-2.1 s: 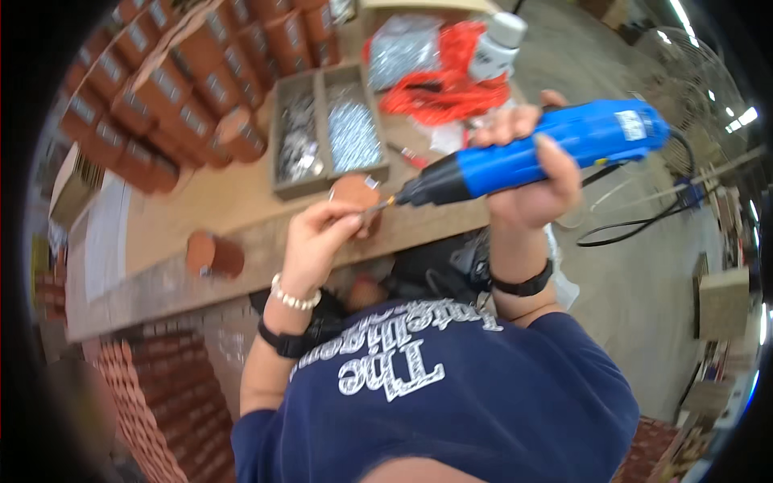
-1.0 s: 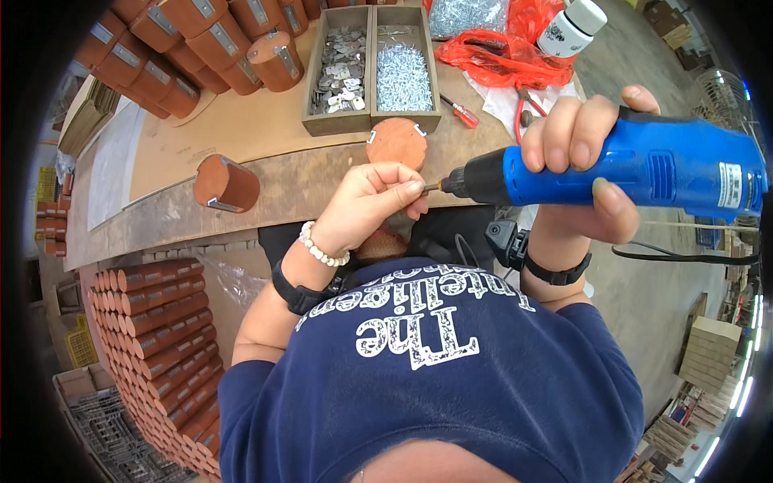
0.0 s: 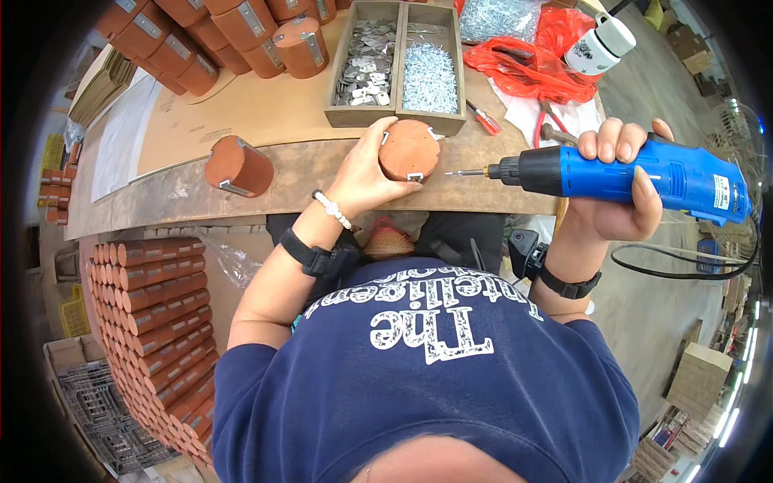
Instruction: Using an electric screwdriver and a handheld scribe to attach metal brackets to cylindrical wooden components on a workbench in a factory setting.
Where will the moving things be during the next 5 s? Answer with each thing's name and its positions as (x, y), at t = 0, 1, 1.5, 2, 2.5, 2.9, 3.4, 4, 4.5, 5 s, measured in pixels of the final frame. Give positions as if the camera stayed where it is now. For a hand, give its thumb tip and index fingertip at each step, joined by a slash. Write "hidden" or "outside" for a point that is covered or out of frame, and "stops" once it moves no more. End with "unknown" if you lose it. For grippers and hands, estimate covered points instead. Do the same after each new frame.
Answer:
blue electric screwdriver: (628, 174) (641, 181) (627, 173) (612, 154) (594, 144) (598, 147) (595, 141) (575, 110) (578, 96) (571, 83)
small silver screw: (451, 174) (469, 174) (457, 174) (435, 173) (426, 170) (425, 170) (420, 171) hidden hidden hidden
left hand: (415, 185)/(396, 117) (359, 79)/(360, 72) (402, 170)/(417, 162) (404, 180)/(412, 154) (426, 180)/(418, 160) (415, 180)/(412, 163) (413, 180)/(411, 162) (418, 179)/(414, 163) stops
right hand: (645, 190)/(665, 118) (648, 189)/(667, 129) (640, 180)/(652, 114) (612, 157)/(629, 91) (573, 136)/(602, 76) (580, 140)/(610, 79) (558, 133)/(593, 72) (484, 120)/(528, 51) (463, 117)/(503, 53) (457, 114)/(495, 49)

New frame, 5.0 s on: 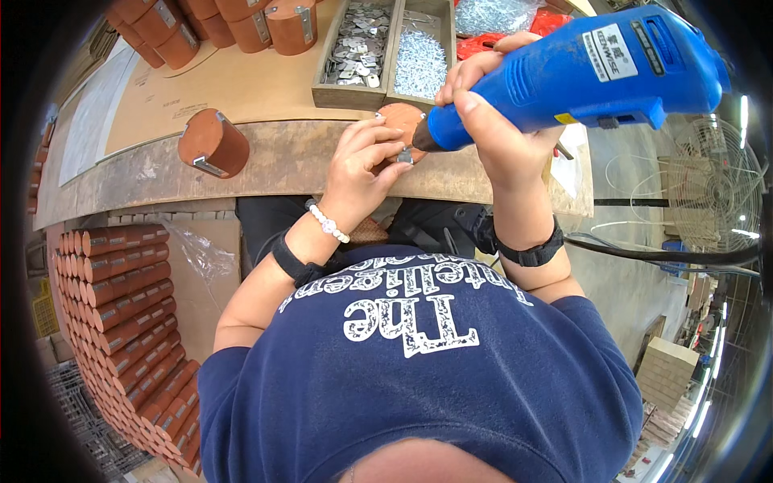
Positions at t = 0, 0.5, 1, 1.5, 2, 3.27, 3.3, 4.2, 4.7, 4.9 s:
blue electric screwdriver: (568, 80) (555, 59) (526, 53) (521, 54) (594, 112) (619, 162) (619, 162) (625, 190) (624, 176) (621, 173)
small silver screw: hidden hidden hidden hidden hidden (422, 99) (424, 101) (437, 115) (447, 126) (443, 129)
left hand: (401, 164)/(400, 147) (401, 166)/(397, 148) (392, 164)/(388, 148) (391, 164)/(388, 150) (394, 72)/(405, 56) (411, 98)/(419, 87) (412, 107)/(421, 96) (429, 140)/(435, 147) (408, 130)/(380, 96) (407, 156)/(398, 99)
right hand: (456, 96)/(500, 41) (447, 89)/(484, 38) (431, 86)/(466, 38) (431, 90)/(460, 30) (535, 112)/(569, 47) (633, 163)/(660, 122) (636, 167)/(663, 125) (633, 203)/(678, 136) (630, 186)/(671, 135) (627, 184)/(665, 133)

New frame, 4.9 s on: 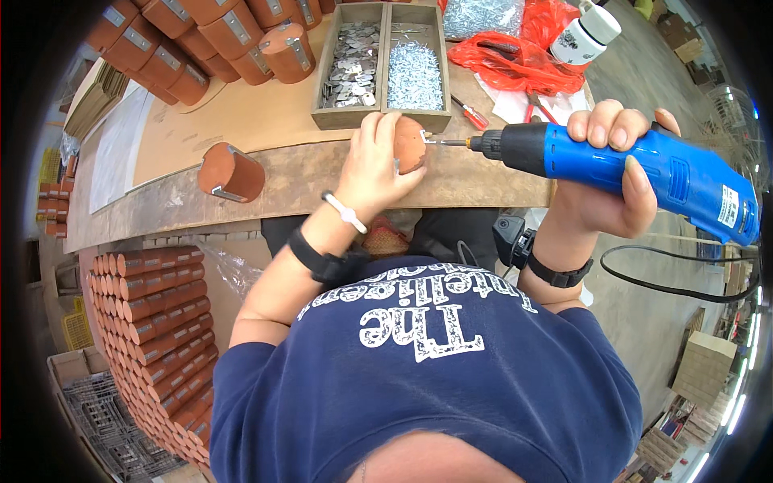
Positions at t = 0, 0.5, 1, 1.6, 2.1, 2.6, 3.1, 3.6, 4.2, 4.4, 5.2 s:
blue electric screwdriver: (628, 165) (624, 161) (634, 171) (636, 179) (626, 172) (620, 164) (581, 120) (516, 64) (486, 39) (455, 27) (410, 32)
brown wooden cylinder: (403, 145) (382, 152) (382, 152) (382, 152) (382, 152) (370, 147) (364, 144) (363, 142) stops
small metal bracket: (398, 170) (398, 170) (398, 170) (398, 170) (377, 158) (355, 147) (336, 137) stops
small metal bracket: hidden hidden hidden hidden (400, 155) (374, 162) (372, 159) (376, 157) stops
small silver screw: (431, 142) (443, 145) (459, 146) (462, 149) (447, 155) (433, 163) (384, 164) (355, 160) hidden hidden hidden
left hand: (418, 169)/(400, 113) (365, 68)/(365, 62) (364, 79)/(363, 73) (364, 71)/(360, 66) (395, 151)/(392, 147) (364, 178)/(374, 139) (364, 170)/(361, 152) stops
right hand: (636, 178)/(673, 111) (633, 171)/(661, 107) (643, 179)/(670, 120) (650, 188)/(678, 132) (639, 177)/(665, 116) (621, 169)/(646, 103) (549, 122)/(579, 50) (431, 90)/(462, 20) (384, 89)/(416, 22) (363, 92)/(383, 26) (340, 87)/(356, 55)

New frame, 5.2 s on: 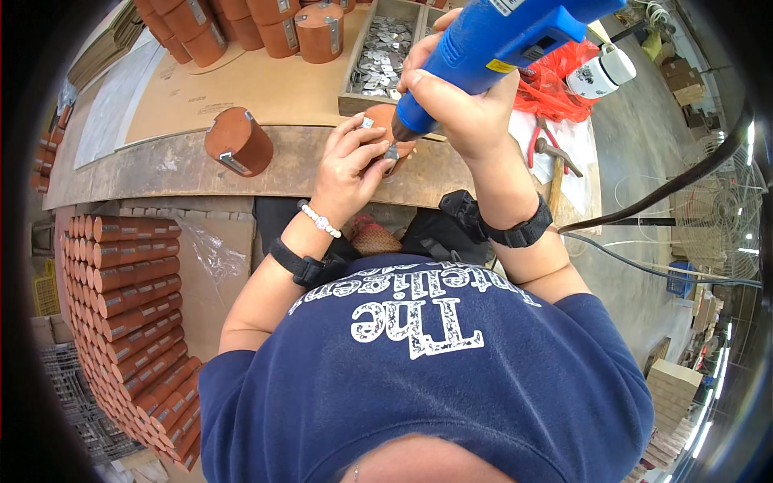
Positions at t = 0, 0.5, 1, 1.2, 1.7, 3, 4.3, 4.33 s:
blue electric screwdriver: (489, 42) (488, 42) (483, 48) (480, 54) (562, 62) (639, 172) (645, 194) (645, 193)
brown wooden cylinder: (384, 130) (385, 131) (385, 130) (385, 130) (407, 137) (442, 149) stops
small metal bracket: (367, 122) (367, 122) (366, 124) (367, 122) (396, 114) (432, 124) stops
left hand: (383, 161)/(385, 146) (382, 160)/(386, 144) (383, 161)/(385, 145) (385, 162)/(383, 145) (406, 165)/(390, 103) (421, 91)/(423, 88) (446, 165)/(451, 156) (447, 164)/(452, 157)
right hand: (408, 72)/(431, 47) (412, 69)/(436, 45) (414, 81)/(436, 32) (411, 89)/(429, 35) (464, 84)/(496, 20) (638, 163)/(648, 126) (649, 202)/(683, 141) (649, 203)/(683, 142)

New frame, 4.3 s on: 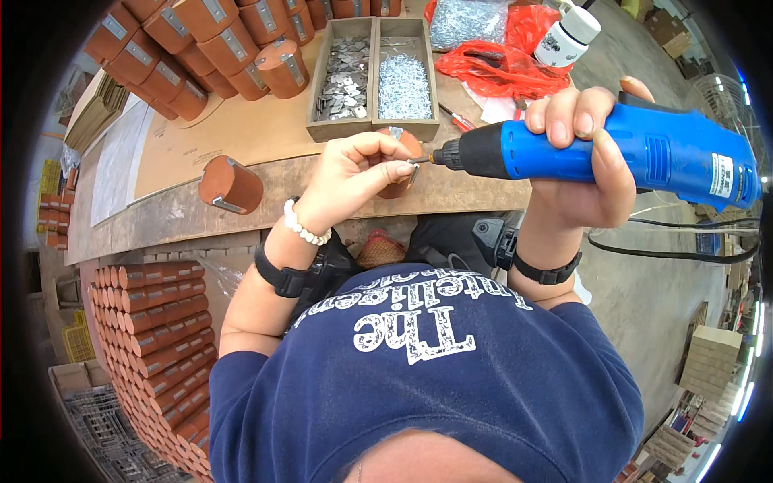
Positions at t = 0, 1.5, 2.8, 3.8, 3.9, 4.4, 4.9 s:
blue electric screwdriver: (604, 147) (612, 143) (612, 157) (622, 164) (623, 164) (615, 158) (606, 154)
small silver screw: (411, 163) (438, 147) (442, 164) (453, 166) (454, 166) (449, 163) (438, 168)
left hand: (405, 170)/(410, 162) (322, 94)/(320, 94) (396, 184)/(396, 158) (343, 84)/(342, 82) (344, 88)/(342, 86) (390, 146)/(394, 138) (399, 187)/(400, 170)
right hand: (611, 157)/(636, 71) (623, 150)/(634, 87) (622, 160)/(636, 100) unknown

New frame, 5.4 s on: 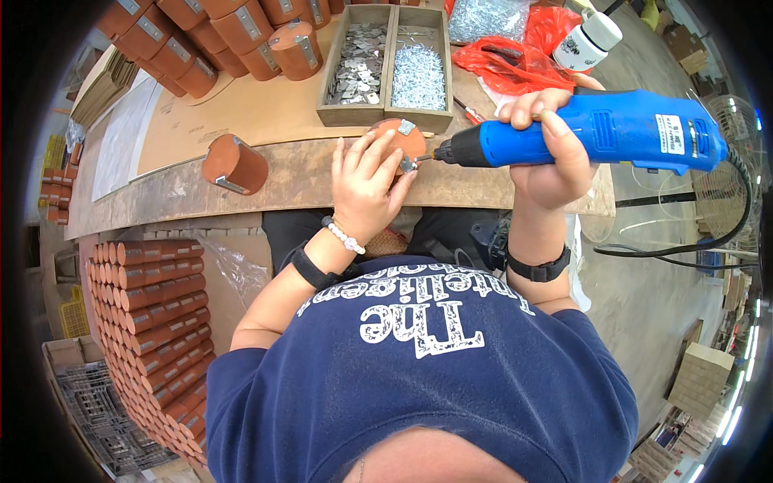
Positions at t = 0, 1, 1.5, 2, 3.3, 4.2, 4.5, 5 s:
blue electric screwdriver: (592, 132) (568, 120) (569, 126) (568, 125) (494, 38) (460, 36) (480, 44) (524, 66)
right hand: (555, 120)/(580, 71) (510, 110)/(542, 65) (514, 118)/(546, 72) (500, 124)/(536, 69) (406, 95)/(427, 42) (393, 92)/(412, 45) (407, 90)/(425, 46) (479, 67)/(493, 39)

